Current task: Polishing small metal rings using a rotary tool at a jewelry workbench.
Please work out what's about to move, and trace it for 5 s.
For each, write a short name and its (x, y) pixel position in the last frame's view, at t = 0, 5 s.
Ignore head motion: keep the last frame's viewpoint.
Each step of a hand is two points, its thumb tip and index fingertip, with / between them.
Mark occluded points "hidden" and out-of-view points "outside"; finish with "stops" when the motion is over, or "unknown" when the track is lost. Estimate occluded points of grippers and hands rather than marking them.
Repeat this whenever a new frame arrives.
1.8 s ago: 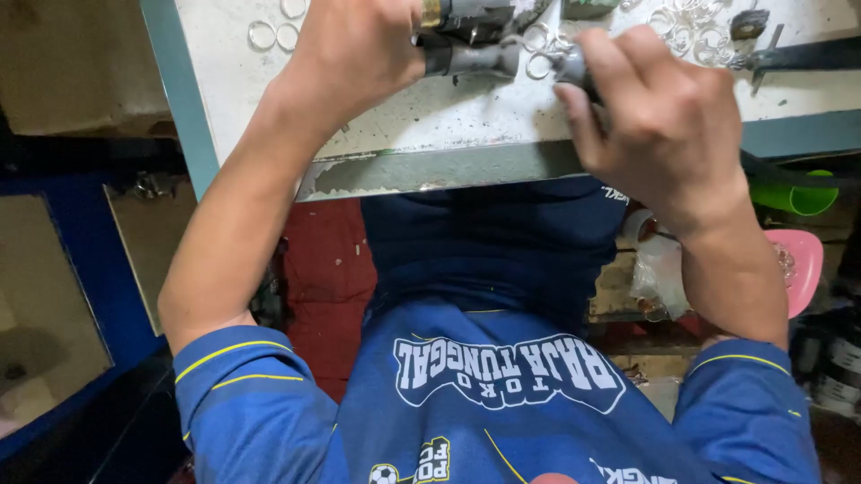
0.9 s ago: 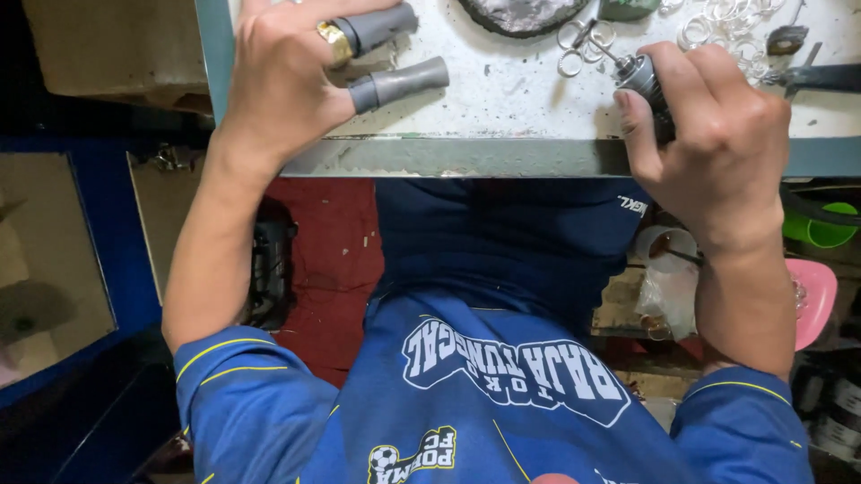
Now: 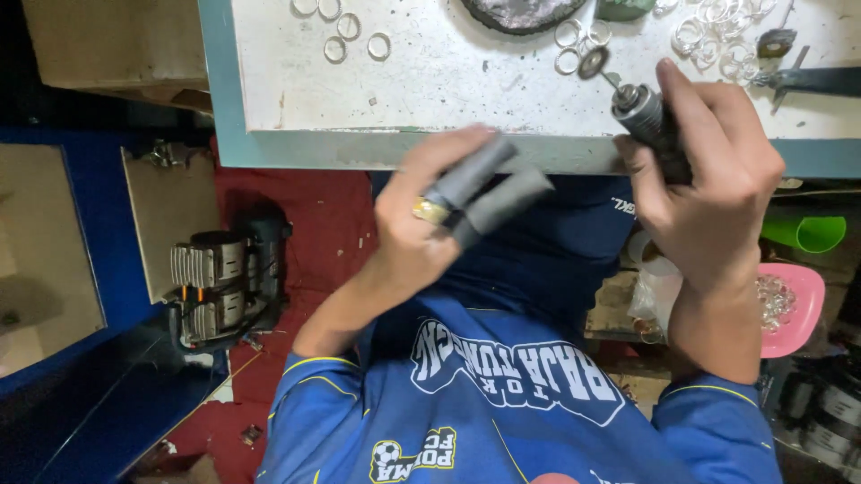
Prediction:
grey rotary tool handpiece: (648, 118) (562, 164)
left hand: (507, 195)/(480, 135) (589, 184)/(583, 161)
right hand: (634, 126)/(672, 69) outside

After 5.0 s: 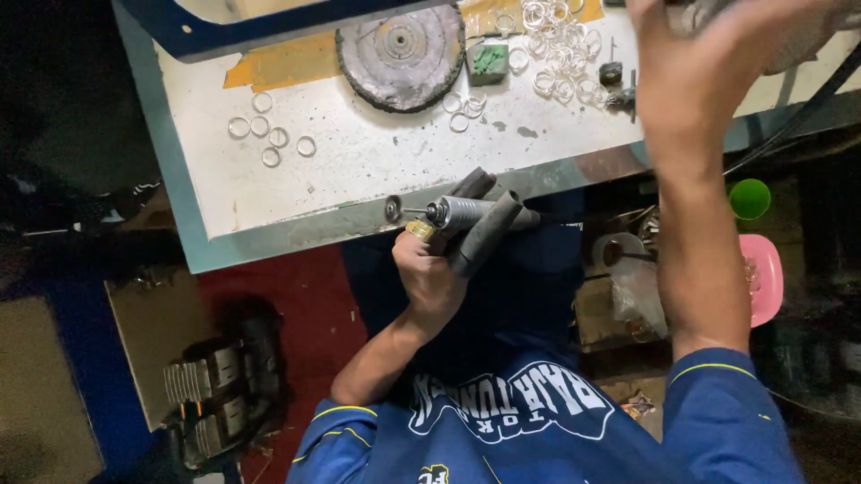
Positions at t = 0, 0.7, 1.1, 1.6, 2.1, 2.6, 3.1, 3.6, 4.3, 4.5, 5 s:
grey rotary tool handpiece: (465, 214) (475, 225) (537, 164) (463, 127) (459, 129) (457, 139) (425, 101) (410, 82) (532, 103) (525, 106) (526, 110)
left hand: (490, 224)/(482, 207) (497, 240)/(478, 234) (435, 259)/(432, 249) (399, 262)/(404, 241) (396, 260)/(366, 216) (403, 163)/(406, 148) (360, 113)/(381, 90) (361, 117)/(370, 136) (354, 114)/(360, 148) (390, 114)/(363, 141) (368, 114)/(345, 144)
right hand: outside (452, 229)/(511, 166) (541, 161)/(517, 122) (453, 130)/(459, 104) (457, 125)/(447, 103) (425, 148)/(449, 134) (410, 114)/(425, 90) (401, 98)/(408, 71) (522, 105)/(538, 76) (511, 108)/(533, 86) (514, 113)/(537, 96)

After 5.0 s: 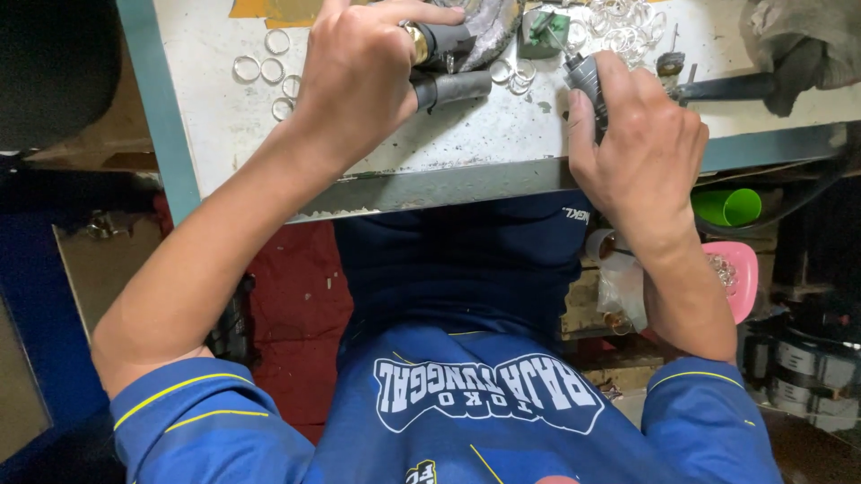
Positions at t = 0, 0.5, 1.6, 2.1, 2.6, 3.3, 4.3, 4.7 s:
grey rotary tool handpiece: (588, 89) (566, 99) (516, 97) stops
left hand: (407, 69)/(383, 101) (416, 58)/(393, 85) (473, 81)/(462, 27) (484, 91)/(470, 34) (483, 97)/(469, 29) (487, 90)/(472, 28) (481, 89)/(461, 33) (477, 89)/(463, 32)
right hand: (575, 90)/(603, 74) (556, 106)/(574, 82) (501, 107)/(522, 59) (501, 107)/(520, 64) (504, 107)/(524, 68) stops

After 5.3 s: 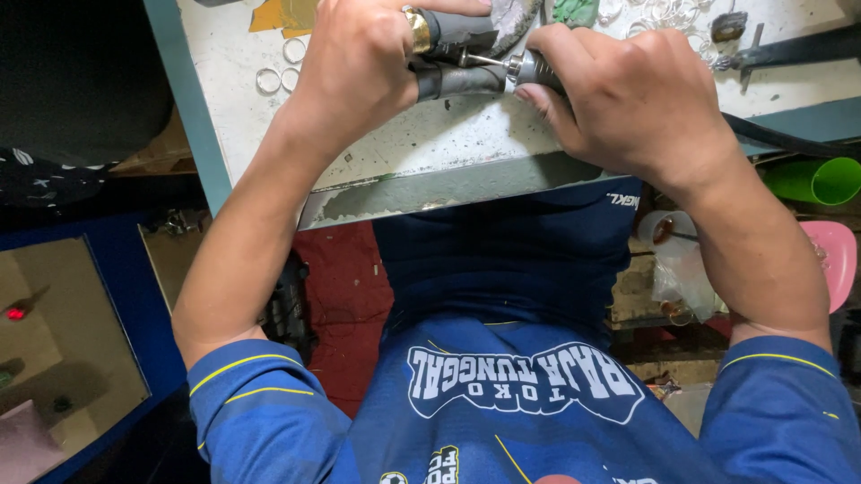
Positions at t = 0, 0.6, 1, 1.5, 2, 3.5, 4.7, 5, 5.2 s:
left hand: (433, 47)/(378, 71) (440, 52)/(379, 69) (454, 43)/(476, 6) (466, 48)/(473, 6) (470, 52)/(472, 1) (462, 51)/(473, 5) (393, 48)/(380, 73) (386, 52)/(379, 74) (446, 52)/(387, 73)

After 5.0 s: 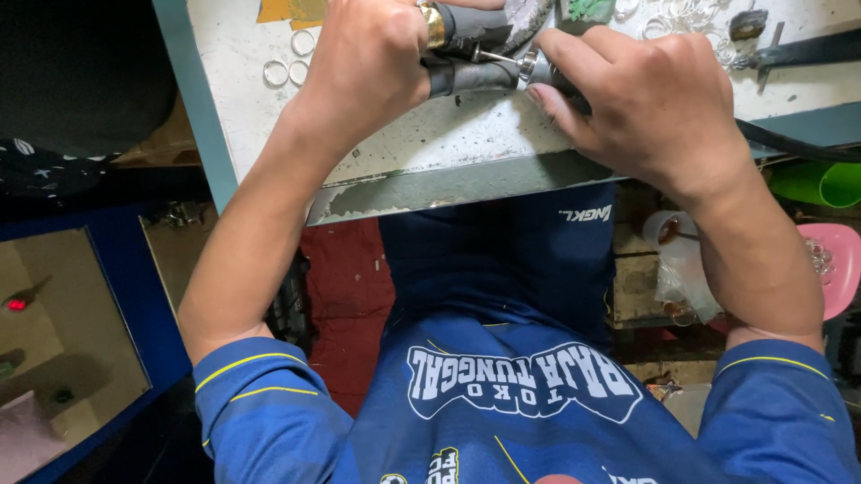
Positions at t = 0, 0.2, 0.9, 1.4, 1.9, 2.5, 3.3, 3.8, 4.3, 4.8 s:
grey rotary tool handpiece: (552, 73) (550, 73) (549, 73) (610, 74) (550, 74) (552, 72) (618, 103) (612, 106) (625, 111) (612, 194)
left hand: (396, 47)/(389, 70) (457, 48)/(397, 68) (398, 48)/(392, 71) (395, 47)/(391, 60) (385, 54)/(387, 66) (384, 51)/(389, 69) (390, 53)/(394, 68) (356, 112)/(320, 110) (299, 237)/(311, 158) (461, 256)/(560, 211)
right hand: (537, 88)/(555, 39) (538, 88)/(556, 41) (536, 88)/(557, 38) (583, 80)/(600, 30) (536, 86)/(557, 42) (539, 85)/(554, 36) (589, 105)/(610, 60) (583, 109)/(598, 66) (575, 117)/(611, 70) (557, 231)/(564, 172)

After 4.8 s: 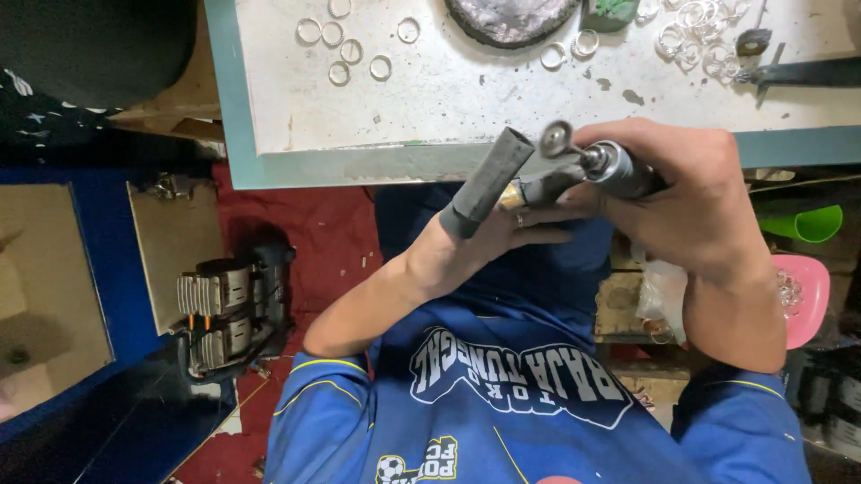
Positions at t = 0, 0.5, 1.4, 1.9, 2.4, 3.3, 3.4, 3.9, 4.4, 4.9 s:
grey rotary tool handpiece: (622, 169) (639, 154) (630, 167) (619, 171) (660, 135) (565, 48) (572, 43) hidden hidden hidden
left hand: (478, 207)/(572, 180) (482, 174)/(567, 162) (463, 172)/(564, 163) (494, 167)/(551, 153) (484, 194)/(554, 155) (419, 202)/(453, 172) (427, 200)/(453, 168) (471, 147)/(427, 90) (423, 51)/(436, 45) (452, 36)/(438, 42)
right hand: (566, 203)/(580, 145) (572, 187)/(594, 132) (572, 190)/(602, 143) (568, 186)/(592, 147) (582, 157)/(625, 110) (551, 51)/(570, 14) (541, 45)/(577, 41) unknown

